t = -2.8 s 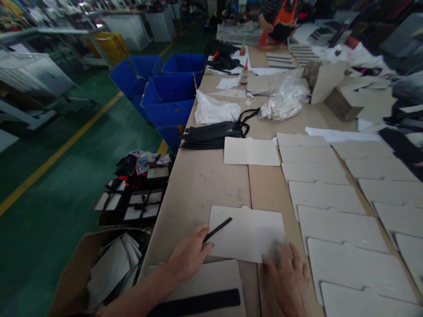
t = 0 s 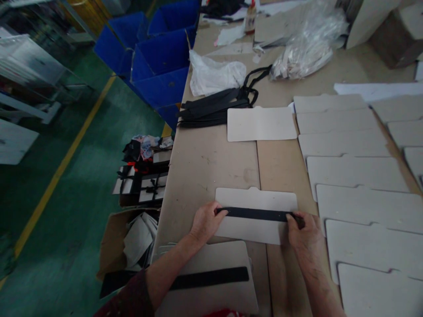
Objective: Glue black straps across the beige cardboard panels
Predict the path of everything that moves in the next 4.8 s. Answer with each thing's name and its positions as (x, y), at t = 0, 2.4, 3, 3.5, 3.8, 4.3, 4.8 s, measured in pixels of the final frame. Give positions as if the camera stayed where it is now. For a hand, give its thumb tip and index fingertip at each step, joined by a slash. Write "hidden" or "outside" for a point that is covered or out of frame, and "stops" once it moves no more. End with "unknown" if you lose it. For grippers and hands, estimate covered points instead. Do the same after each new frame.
beige cardboard panel: (262, 123) (262, 123) (257, 122) (249, 172) (237, 194) (251, 219) (251, 219)
bunch of black straps: hidden hidden hidden hidden hidden (210, 105) (204, 98)
left hand: (225, 211)/(222, 214) (177, 232)/(171, 212) (232, 139)/(226, 123) (216, 188)/(216, 172) (202, 202)/(205, 188) (199, 189)/(199, 182) (200, 188)/(202, 185)
right hand: (290, 213)/(293, 213) (274, 214)/(280, 205) (275, 131)/(282, 128) (274, 189)/(277, 182) unknown

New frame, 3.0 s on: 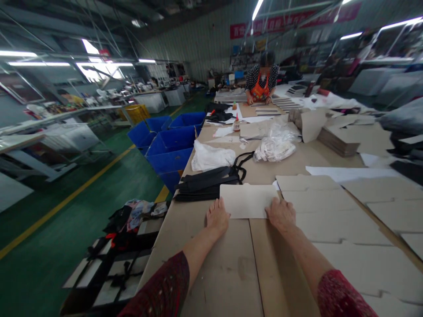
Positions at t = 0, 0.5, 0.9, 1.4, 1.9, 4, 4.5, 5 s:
beige cardboard panel: (249, 201) (247, 263) (235, 306) outside stops
bunch of black straps: hidden hidden hidden (208, 180) (203, 177) (161, 290) outside hidden
left hand: (227, 214)/(222, 197) (208, 288)/(209, 258) outside/(193, 288) (185, 291)/(186, 277) (186, 289)/(190, 282) (166, 311)/(177, 304) unknown
right hand: (269, 207)/(274, 204) (283, 292)/(285, 277) unknown

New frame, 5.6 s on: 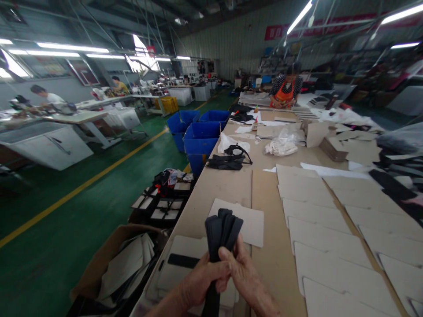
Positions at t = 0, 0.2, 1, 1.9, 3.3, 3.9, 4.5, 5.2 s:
bunch of black straps: (218, 260) (216, 255) (188, 246) (210, 211) (209, 214) (212, 209) (211, 211) (215, 212)
black strap: hidden hidden (214, 247) (237, 219) stops
left hand: (229, 262)/(224, 277) (232, 250)/(233, 255) (199, 251)/(202, 249) (217, 212)/(217, 211) (214, 216)/(216, 216) (215, 212)/(215, 210) (216, 212)/(213, 211) (218, 213)/(216, 213)
right hand: (223, 247)/(224, 230) (244, 232)/(246, 215) (235, 243)/(239, 252) (258, 223)/(260, 225) (257, 224)/(262, 225) (257, 223)/(261, 226) (257, 223)/(261, 225) (257, 225)/(258, 226)

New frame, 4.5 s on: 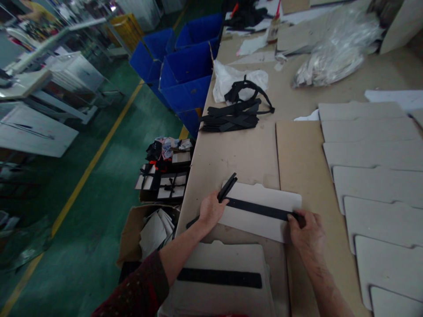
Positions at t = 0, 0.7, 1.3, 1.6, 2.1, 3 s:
beige cardboard panel: (259, 211) (259, 211) (259, 211) (259, 211) (269, 218) (269, 220)
bunch of black straps: (219, 198) (224, 200) (226, 199) (225, 198) (236, 205) (232, 201)
black strap: (259, 210) (258, 209) (259, 208) (259, 209) (270, 217) (269, 218)
left hand: (226, 200)/(222, 197) (229, 201)/(226, 201) (232, 201)/(226, 200) (232, 201)/(225, 197) (243, 210)/(235, 206) (239, 205)/(232, 198)
right hand: (291, 214)/(294, 212) (291, 216)/(289, 213) (284, 212)/(290, 215) (283, 212)/(295, 209) (299, 220)/(314, 217) (303, 219)/(311, 218)

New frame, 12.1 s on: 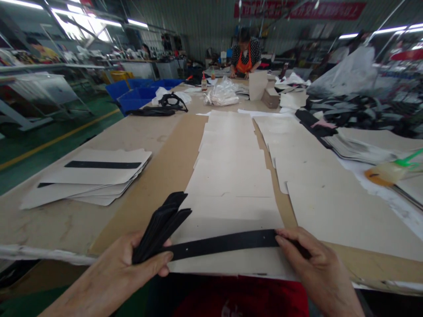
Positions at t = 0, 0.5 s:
bunch of black straps: (152, 240) (174, 226)
black strap: (221, 243) (227, 227)
left hand: (173, 249)/(167, 253) (187, 228)/(184, 222)
right hand: (279, 239)/(274, 234) (274, 226)/(271, 225)

